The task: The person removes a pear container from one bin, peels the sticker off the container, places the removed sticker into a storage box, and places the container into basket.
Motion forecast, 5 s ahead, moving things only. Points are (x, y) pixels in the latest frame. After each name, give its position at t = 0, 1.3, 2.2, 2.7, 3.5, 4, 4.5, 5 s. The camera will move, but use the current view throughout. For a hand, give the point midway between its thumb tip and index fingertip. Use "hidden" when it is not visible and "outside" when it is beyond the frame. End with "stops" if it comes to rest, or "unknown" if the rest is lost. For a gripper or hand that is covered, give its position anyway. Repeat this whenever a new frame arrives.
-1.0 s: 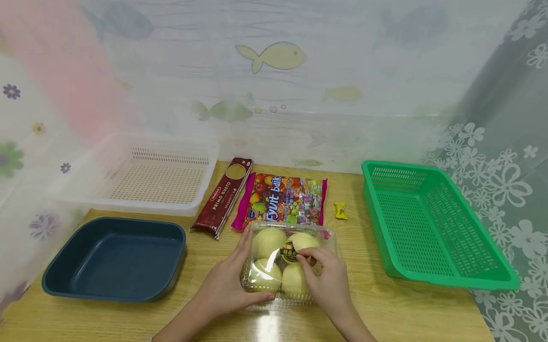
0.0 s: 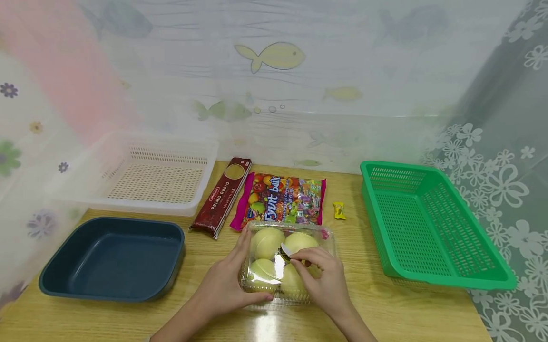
black and yellow sticker: (285, 253) (286, 253) (285, 254) (293, 252) (294, 249) (294, 247) (293, 246) (289, 239)
left hand: (261, 261) (260, 261) (260, 261) (259, 260) (255, 256) (226, 246) (159, 237) (114, 243)
right hand: (287, 260) (290, 260) (292, 259) (301, 254) (302, 252) (302, 252) (302, 251) (297, 245)

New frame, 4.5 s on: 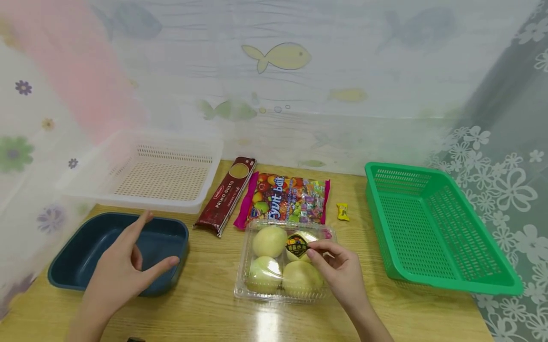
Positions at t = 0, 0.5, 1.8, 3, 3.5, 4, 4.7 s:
black and yellow sticker: (296, 245) (292, 239) (274, 230) (228, 226) (196, 226) (165, 233) (145, 246)
left hand: (164, 233) (120, 238) (70, 256) (81, 261) stops
right hand: (305, 250) (300, 245) (283, 233) (238, 226) (206, 226) (173, 232) (152, 241)

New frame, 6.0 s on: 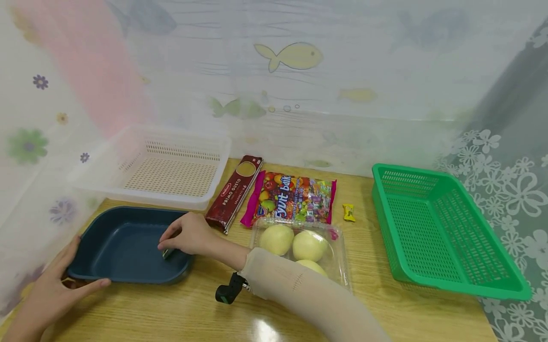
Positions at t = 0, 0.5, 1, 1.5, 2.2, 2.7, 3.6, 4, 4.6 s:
left hand: (91, 254) (90, 254) (75, 250) (104, 248) (168, 250) (196, 254) (247, 244) (258, 247) (263, 261)
right hand: (157, 245) (158, 248) (177, 238) (202, 243) (254, 243) (292, 247) (334, 250) (331, 259) (330, 269)

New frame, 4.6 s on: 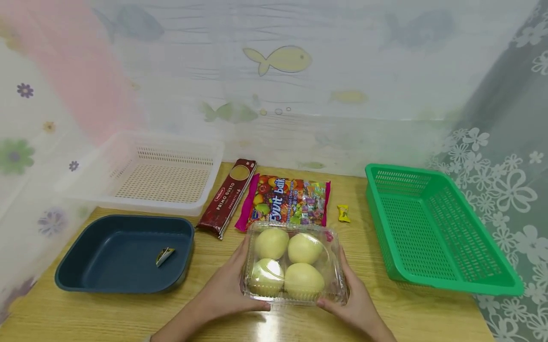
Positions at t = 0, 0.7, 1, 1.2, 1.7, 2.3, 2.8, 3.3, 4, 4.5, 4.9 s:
clear plastic container of pears: (291, 263) (291, 263) (292, 263) (292, 262) (291, 262) (292, 259) (291, 248) (290, 223) (287, 198) (278, 196) (261, 196)
left hand: (258, 266) (256, 268) (255, 268) (255, 267) (255, 267) (256, 265) (254, 253) (251, 230) (242, 204) (231, 202) (215, 203)
right hand: (326, 271) (325, 270) (326, 271) (326, 270) (326, 269) (328, 269) (329, 257) (331, 233) (331, 208) (323, 207) (305, 205)

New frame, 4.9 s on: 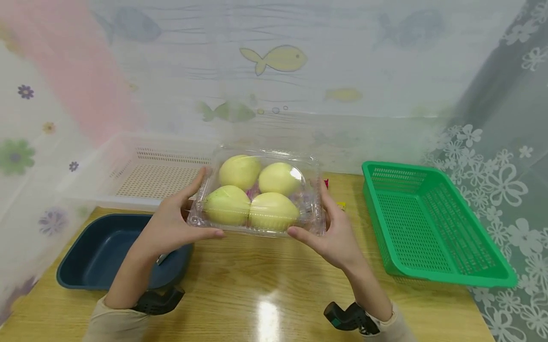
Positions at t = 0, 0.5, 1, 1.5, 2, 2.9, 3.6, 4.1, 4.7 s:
clear plastic container of pears: (258, 192) (232, 190) (213, 187) (198, 181) (186, 179) (162, 171) (156, 166) stops
left hand: (213, 199) (189, 197) (171, 193) (158, 188) (146, 184) (122, 175) (118, 170) stops
right hand: (302, 200) (277, 196) (259, 192) (242, 183) (228, 178) (201, 170) (193, 165) (188, 166) (185, 169)

